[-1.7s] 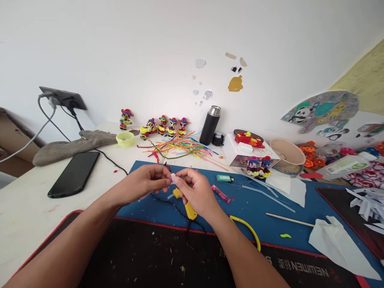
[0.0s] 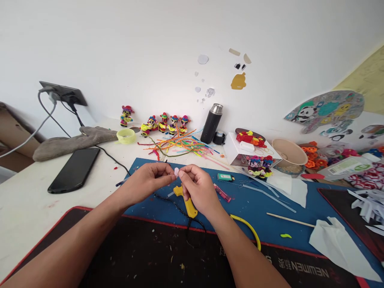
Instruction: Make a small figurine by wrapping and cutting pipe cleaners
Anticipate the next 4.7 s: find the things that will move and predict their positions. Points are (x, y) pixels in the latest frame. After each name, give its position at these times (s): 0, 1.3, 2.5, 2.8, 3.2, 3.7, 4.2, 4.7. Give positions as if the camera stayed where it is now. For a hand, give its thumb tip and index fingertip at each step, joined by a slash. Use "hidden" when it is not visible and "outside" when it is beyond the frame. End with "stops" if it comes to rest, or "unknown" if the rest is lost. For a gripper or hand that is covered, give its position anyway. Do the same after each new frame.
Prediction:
pale pink pipe cleaner: (176, 172) (172, 181) (177, 172) (178, 172) (179, 173) (176, 177) (175, 170) (174, 171)

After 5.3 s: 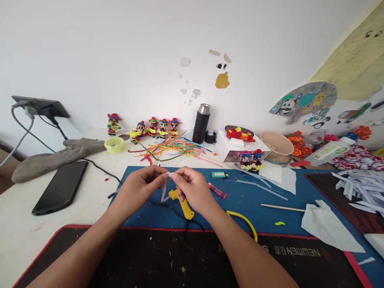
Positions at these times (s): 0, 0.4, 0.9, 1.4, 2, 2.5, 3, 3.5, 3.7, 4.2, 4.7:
pale pink pipe cleaner: (167, 177) (165, 178) (165, 177) (166, 179) (166, 179) (166, 179) (167, 180) (164, 176) (164, 177) (159, 174) (155, 175)
left hand: (173, 174)/(168, 180) (171, 173)/(166, 181) (169, 174)/(164, 182) (171, 176)/(166, 185) (172, 177)/(166, 184) (170, 176)/(166, 182) (170, 177)/(164, 183) (167, 172)/(160, 180) (169, 173)/(161, 180) (160, 162)/(156, 171) (154, 163)/(152, 169)
right hand: (171, 174)/(172, 181) (171, 173)/(172, 181) (171, 172)/(171, 180) (172, 173)/(173, 180) (172, 173)/(173, 180) (171, 173)/(173, 180) (171, 174)/(172, 181) (176, 168)/(176, 176) (174, 170)/(175, 178) (178, 166)/(179, 173) (180, 191)/(183, 193)

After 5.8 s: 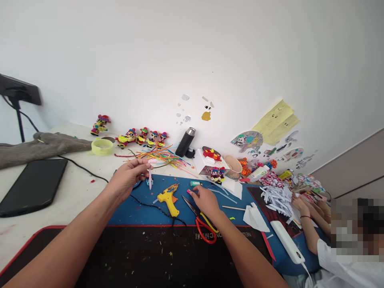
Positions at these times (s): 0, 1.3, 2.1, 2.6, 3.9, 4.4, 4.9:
pale pink pipe cleaner: (150, 175) (152, 175) (164, 176) (167, 177) (162, 171) (163, 171) (165, 175)
pinkish-red lighter: (193, 191) (171, 183) (176, 176) (177, 176) hidden hidden (172, 180)
left hand: (154, 165)/(149, 164) (157, 165)/(151, 165) (170, 175)/(163, 174) (174, 183)/(168, 184) (169, 172)/(163, 178) (170, 179)/(162, 176) (170, 181)/(163, 178)
right hand: (191, 191)/(193, 191) (166, 171)/(165, 175) (172, 173)/(169, 177) (171, 173)/(169, 180) (171, 175)/(168, 186) (172, 173)/(167, 185) (166, 177)/(168, 188)

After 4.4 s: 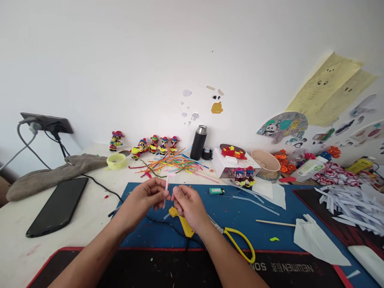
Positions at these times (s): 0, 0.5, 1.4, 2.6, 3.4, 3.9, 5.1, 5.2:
pale pink pipe cleaner: (167, 183) (170, 187) (173, 190) (174, 190) (172, 191) stops
left hand: (173, 192)/(167, 188) (175, 195)/(169, 190) (171, 200)/(169, 191) (172, 201)/(169, 191) (171, 200)/(167, 191) (172, 198)/(165, 189) stops
right hand: (174, 186)/(173, 199) (171, 189)/(177, 202) (172, 194)/(177, 207) (173, 194)/(177, 206) (172, 193)/(178, 205) (174, 189)/(182, 203) stops

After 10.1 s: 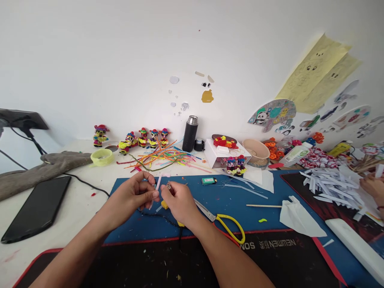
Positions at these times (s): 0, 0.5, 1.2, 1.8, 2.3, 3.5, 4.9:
pale pink pipe cleaner: (159, 182) (163, 186) (161, 188) stops
left hand: (163, 193)/(153, 185) (167, 198)/(157, 190) (165, 198)/(156, 191) stops
right hand: (161, 186)/(169, 199) (161, 189)/(167, 200) (159, 192)/(165, 201) stops

